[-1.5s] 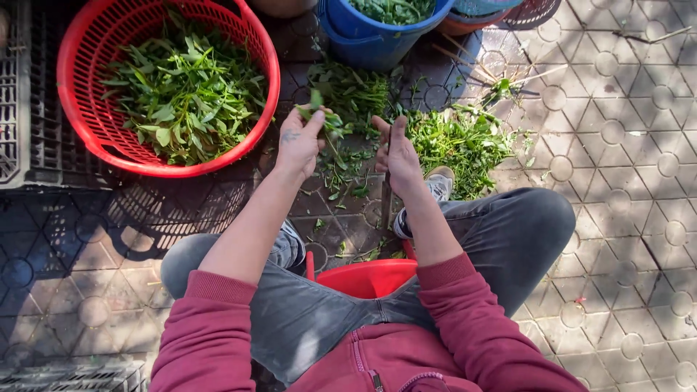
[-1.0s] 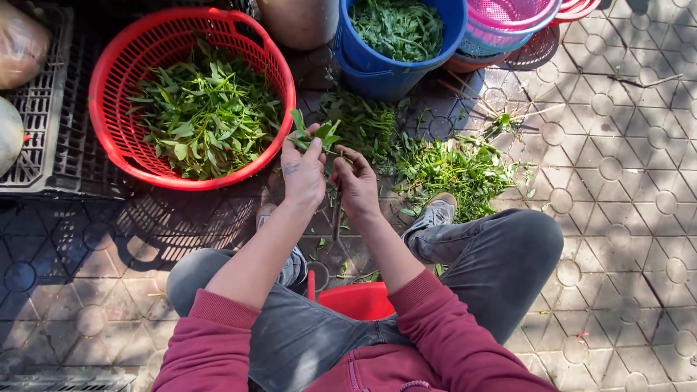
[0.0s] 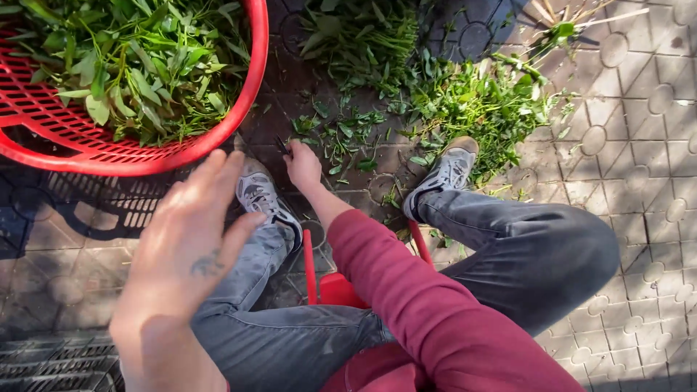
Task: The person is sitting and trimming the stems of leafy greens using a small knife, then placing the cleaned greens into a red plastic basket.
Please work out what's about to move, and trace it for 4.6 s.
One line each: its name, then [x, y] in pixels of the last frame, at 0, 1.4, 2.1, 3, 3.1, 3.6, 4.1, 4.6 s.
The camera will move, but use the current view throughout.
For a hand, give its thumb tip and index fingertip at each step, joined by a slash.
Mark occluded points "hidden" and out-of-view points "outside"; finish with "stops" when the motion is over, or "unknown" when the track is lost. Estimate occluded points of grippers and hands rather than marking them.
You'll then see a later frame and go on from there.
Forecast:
small dark knife: [283, 147] [416, 54] [381, 138] [441, 185] [444, 189] [396, 205] [442, 145] [370, 142]
large bunch of leafy greens: [359, 46] [346, 50] [339, 110] stops
left hand: [260, 215]/[238, 157] [362, 213]/[363, 151] [307, 212]/[297, 152] [353, 127]/[340, 118] [354, 123]/[345, 118] [348, 129]/[337, 134] [359, 173]/[345, 175] [200, 139]/[148, 94]
right hand: [286, 156]/[289, 150] [388, 48]/[399, 55] [369, 142]/[374, 135] [408, 150]/[406, 153] [409, 156]/[408, 160] [382, 146]/[379, 118] [482, 106]/[458, 115] [359, 145]/[363, 141]

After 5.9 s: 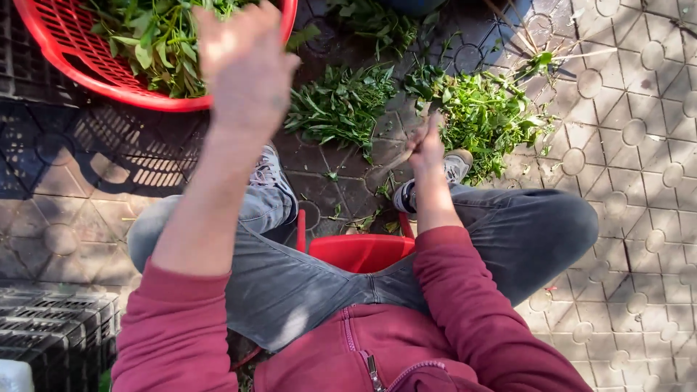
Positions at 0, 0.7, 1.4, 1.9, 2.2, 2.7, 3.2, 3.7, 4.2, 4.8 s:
small dark knife: [401, 156] [388, 145] [361, 141] [382, 135] [404, 134] [385, 164] [379, 143] [365, 138] [409, 153] [384, 158]
leafy green sprig: hidden hidden hidden [341, 123] [366, 122] [360, 108] hidden hidden hidden hidden
leafy green sprig: hidden hidden hidden hidden hidden hidden hidden [342, 136] [367, 132] [366, 130]
left hand: [300, 65]/[262, 4] [317, 90]/[317, 53] [236, 37]/outside [320, 91]/[315, 81] [349, 116]/[344, 111] [340, 114]/[331, 118] [231, 49]/outside [292, 107]/[283, 52] [365, 131]/[356, 125] [349, 129]/[348, 135]
right hand: [437, 112]/[420, 123] [369, 139]/[372, 140] [358, 138]/[351, 136] [355, 133]/[357, 129] [389, 138]/[385, 110] [394, 110]/[384, 99] [373, 141]/[375, 138] [354, 144]/[358, 143] [376, 137]/[378, 126] [419, 93]/[401, 100]

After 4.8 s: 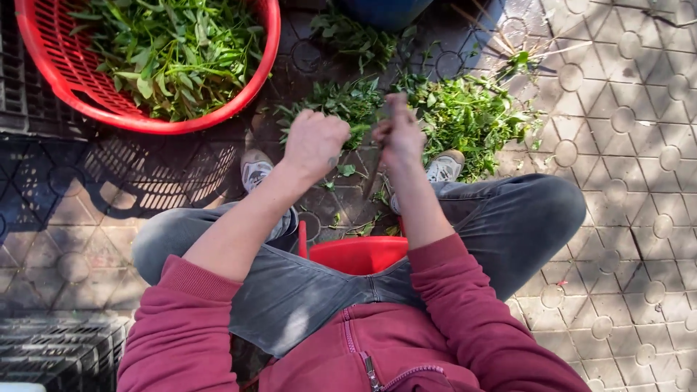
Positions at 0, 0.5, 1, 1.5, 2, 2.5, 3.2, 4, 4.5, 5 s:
small dark knife: [377, 158] [365, 156] [375, 125] [397, 140] [401, 151] [390, 156] [378, 189] [394, 151] [404, 147] [388, 148]
leafy green sprig: hidden hidden [336, 117] [336, 122] [354, 128] [361, 126] [352, 141] [337, 135] [354, 134] hidden
left hand: [341, 133]/[340, 138] [243, 77]/[201, 26] [284, 106]/[271, 56] [301, 106]/[295, 106] [360, 110]/[357, 110] [366, 127]/[357, 121] [351, 123]/[348, 128] [335, 130]/[333, 122] [352, 133]/[343, 138] [173, 52]/[122, 14]
right hand: [403, 92]/[388, 101] [364, 154]/[364, 153] [355, 125]/[359, 124] [378, 110]/[381, 106] [385, 113]/[385, 110] [381, 111]/[380, 110] [356, 114]/[356, 109] [411, 100]/[391, 93] [427, 95]/[417, 106] [377, 143]/[375, 141]

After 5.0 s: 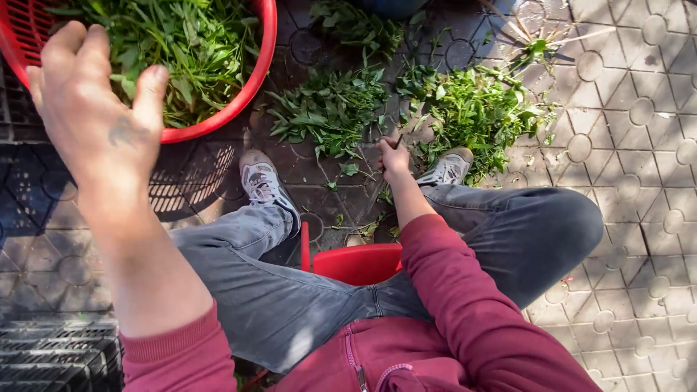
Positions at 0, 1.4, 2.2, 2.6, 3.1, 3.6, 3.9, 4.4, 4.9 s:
small dark knife: [394, 146] [386, 173] [403, 161] [390, 167] [412, 149] [365, 152] [360, 149] [399, 154] [361, 181]
leafy green sprig: hidden [348, 124] [365, 133] [359, 141] [268, 95] hidden hidden hidden hidden
leafy green sprig: hidden hidden hidden hidden hidden [333, 151] [335, 145] [354, 122] [350, 146]
left hand: [161, 70]/[99, 31] [327, 129]/[327, 133] [357, 139]/[357, 142] [354, 147]/[355, 152] [271, 107]/[273, 104] [269, 119]/[244, 74] [351, 222]/[360, 176] [336, 125]/[322, 133] [343, 145]/[332, 153]
right hand: [383, 141]/[380, 138] [387, 115]/[369, 105] [384, 115]/[387, 107] [375, 123]/[372, 122] [459, 106]/[453, 114] [363, 153]/[361, 150] [353, 154]/[358, 151] [377, 123]/[379, 117] [371, 104]/[366, 116]

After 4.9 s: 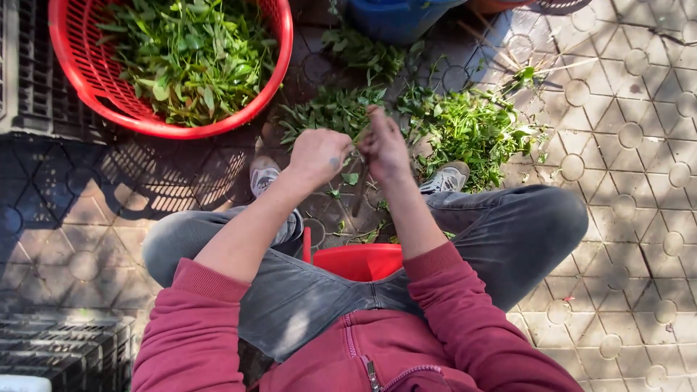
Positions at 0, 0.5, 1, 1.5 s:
small dark knife: [364, 180] [375, 157] [361, 171] [401, 159]
leafy green sprig: hidden hidden [347, 139] [366, 127]
left hand: [349, 147]/[338, 154] [218, 69]/[150, 12] [280, 124]/[268, 78] [352, 136]/[356, 111]
right hand: [375, 108]/[371, 121] [370, 155]/[371, 152] [360, 143]/[362, 145] [391, 123]/[395, 126]

